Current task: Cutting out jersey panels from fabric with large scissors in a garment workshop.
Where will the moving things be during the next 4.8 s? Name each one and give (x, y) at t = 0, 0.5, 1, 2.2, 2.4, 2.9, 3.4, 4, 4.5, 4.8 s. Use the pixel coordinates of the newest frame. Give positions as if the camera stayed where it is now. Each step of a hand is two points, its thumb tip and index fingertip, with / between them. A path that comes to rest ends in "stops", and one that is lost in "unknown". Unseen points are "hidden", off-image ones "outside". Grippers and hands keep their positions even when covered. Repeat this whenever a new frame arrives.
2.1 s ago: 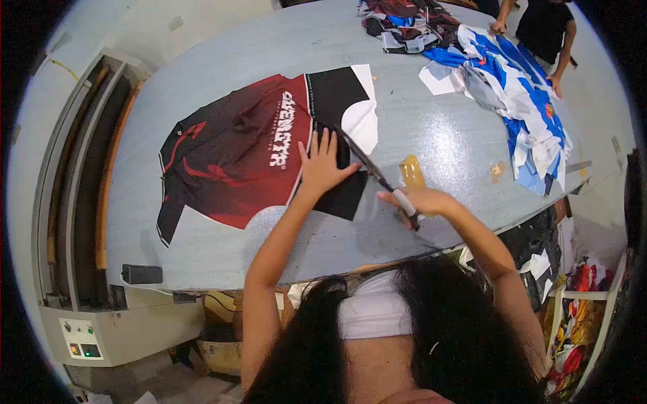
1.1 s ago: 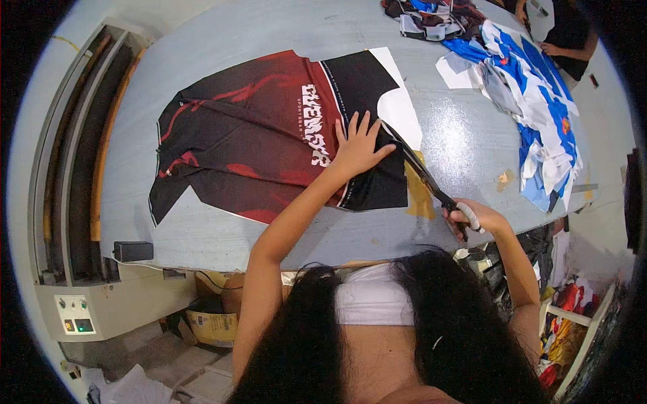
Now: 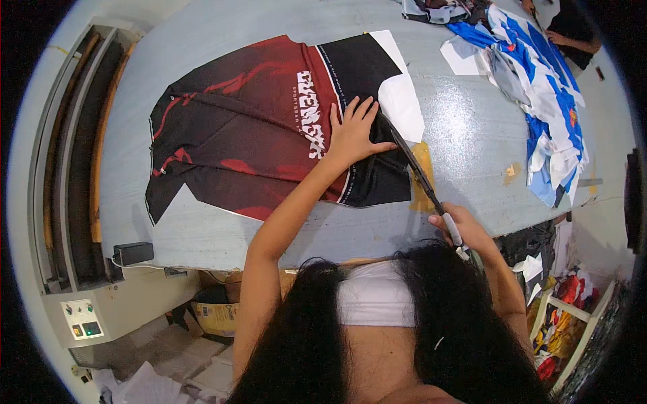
large tailor's scissors: (425, 184) (423, 183) (423, 183) (406, 162) (405, 161) (406, 161) (406, 165) (403, 167) (413, 163) (421, 153)
right hand: (430, 218)/(440, 222) (428, 219)/(434, 223) (427, 220)/(433, 222) (404, 186)/(417, 205) (403, 185)/(415, 203) (404, 189)/(416, 203) (399, 189)/(415, 207) (397, 192)/(409, 209) (415, 188)/(426, 197) (429, 180)/(437, 190)

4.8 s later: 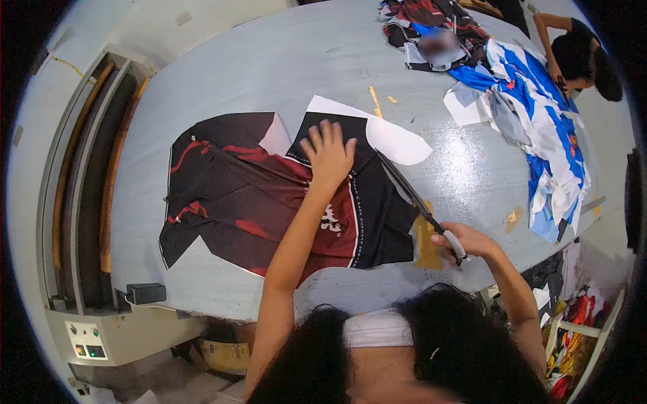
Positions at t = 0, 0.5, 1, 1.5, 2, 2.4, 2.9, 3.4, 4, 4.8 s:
large tailor's scissors: (425, 211) (407, 194) (404, 190) (406, 192) (405, 194) (404, 194) (394, 185) (390, 181) (388, 180) (379, 170)
left hand: (342, 142)/(320, 128) (372, 168)/(357, 129) (372, 167)/(355, 128) (373, 168)/(353, 127) (373, 169)/(352, 127) (373, 154)/(349, 127) unknown
right hand: (432, 237)/(440, 245) (409, 218)/(425, 226) (409, 216)/(425, 224) (409, 216)/(425, 223) (409, 218)/(423, 225) (408, 218)/(422, 228) (392, 201)/(411, 218) (386, 197)/(404, 214) (384, 198)/(401, 212) (375, 185)/(393, 204)

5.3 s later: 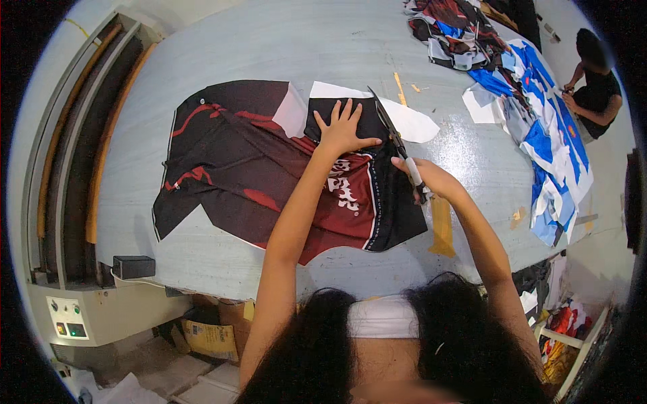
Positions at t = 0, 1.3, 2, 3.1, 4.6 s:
large tailor's scissors: (398, 145) (536, 231) (463, 216) (446, 172) (440, 160)
right hand: (395, 159)/(405, 180) (528, 235)/(515, 237) (477, 232)/(458, 246) (456, 191)/(463, 205) (442, 174)/(462, 196)

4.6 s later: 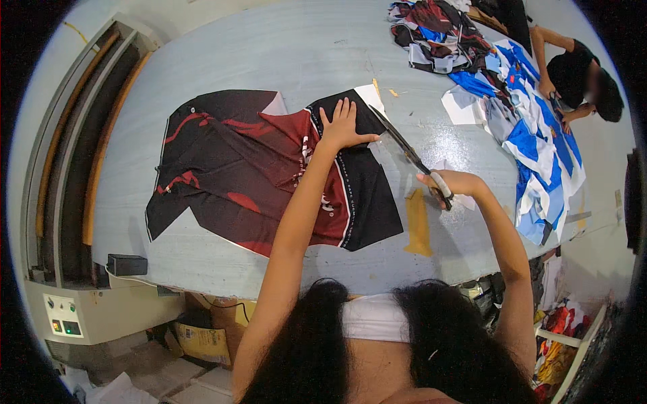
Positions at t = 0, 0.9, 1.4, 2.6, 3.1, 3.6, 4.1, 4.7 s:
large tailor's scissors: (417, 162) (414, 161) (412, 160) (406, 153) (395, 143) (389, 134) (383, 126) (453, 215)
right hand: (418, 175)/(440, 197) (422, 177)/(436, 192) (421, 174)/(434, 191) (407, 169)/(427, 185) (399, 160)/(420, 176) (391, 151)/(409, 167) (383, 142)/(407, 157) (426, 221)/(414, 230)

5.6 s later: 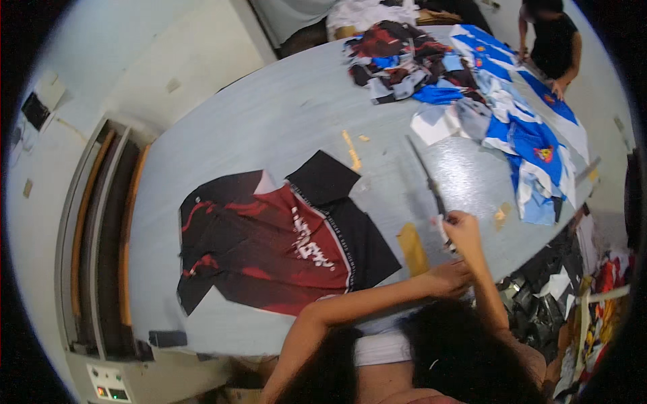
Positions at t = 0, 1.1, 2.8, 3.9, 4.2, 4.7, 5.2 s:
red and black jersey panel: (280, 242) (335, 242) (371, 59) stops
large tailor's scissors: (437, 199) (438, 196) (440, 204) (460, 210) stops
red and black jersey panel with white margins: (452, 121) (452, 121) (455, 123) (344, 228) (350, 287) (350, 279) (360, 270)
small blue fabric panel: (437, 95) (437, 95) (437, 95) (437, 95) (437, 95) (300, 222) (404, 69)
left hand: (464, 292)/(478, 275) (386, 270)/(379, 261) (421, 133)/(417, 126) (292, 214)/(292, 208) (299, 216)/(305, 209) (270, 200)/(276, 192) (248, 179)/(253, 168)
right hand: (439, 219)/(442, 224) (372, 230)/(357, 212) (437, 219)/(437, 196) (438, 165)/(437, 164) (368, 172)/(360, 165) (322, 211)/(313, 211) (396, 76)/(394, 71)

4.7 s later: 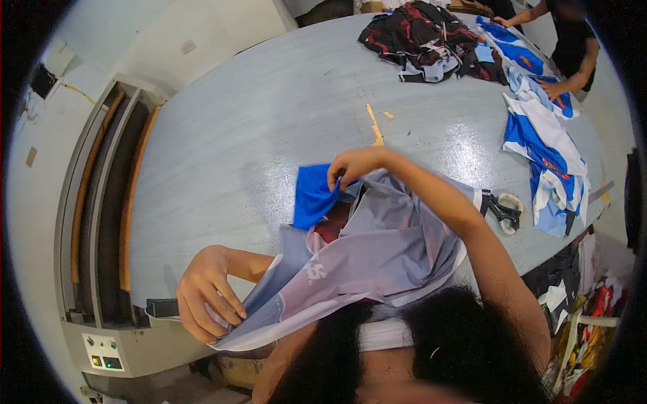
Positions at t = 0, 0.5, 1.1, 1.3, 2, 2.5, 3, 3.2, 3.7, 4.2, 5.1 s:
large tailor's scissors: (492, 204) (492, 204) (492, 204) (492, 204) (492, 204) (492, 204) (492, 204) (485, 207) (506, 199) stops
red and black jersey panel with white margins: (364, 258) (378, 255) (273, 272) (298, 302) (367, 192) (336, 198) (318, 195) (319, 195) (319, 193) (364, 326) (259, 222)
small blue fabric panel: (315, 192) (441, 50) (452, 60) stops
left hand: (288, 166)/(295, 158) (267, 142)/(273, 130) (231, 179)/(233, 164) (207, 197)/(206, 180) (283, 93)/(270, 90) (256, 185)/(236, 177) (334, 289)/(315, 254) (320, 281)/(313, 242) (261, 227)/(267, 215) (196, 389)/(201, 376) (137, 242)/(133, 231)
right hand: (341, 182)/(331, 182) (435, 55)/(432, 50) (449, 269)/(433, 253) (497, 244)/(489, 226) (452, 152)/(454, 156) (440, 186)/(424, 179) (413, 230)/(407, 213) (438, 199)/(433, 178) (429, 247)/(415, 229) (565, 304)/(550, 301) (496, 75)/(480, 67)

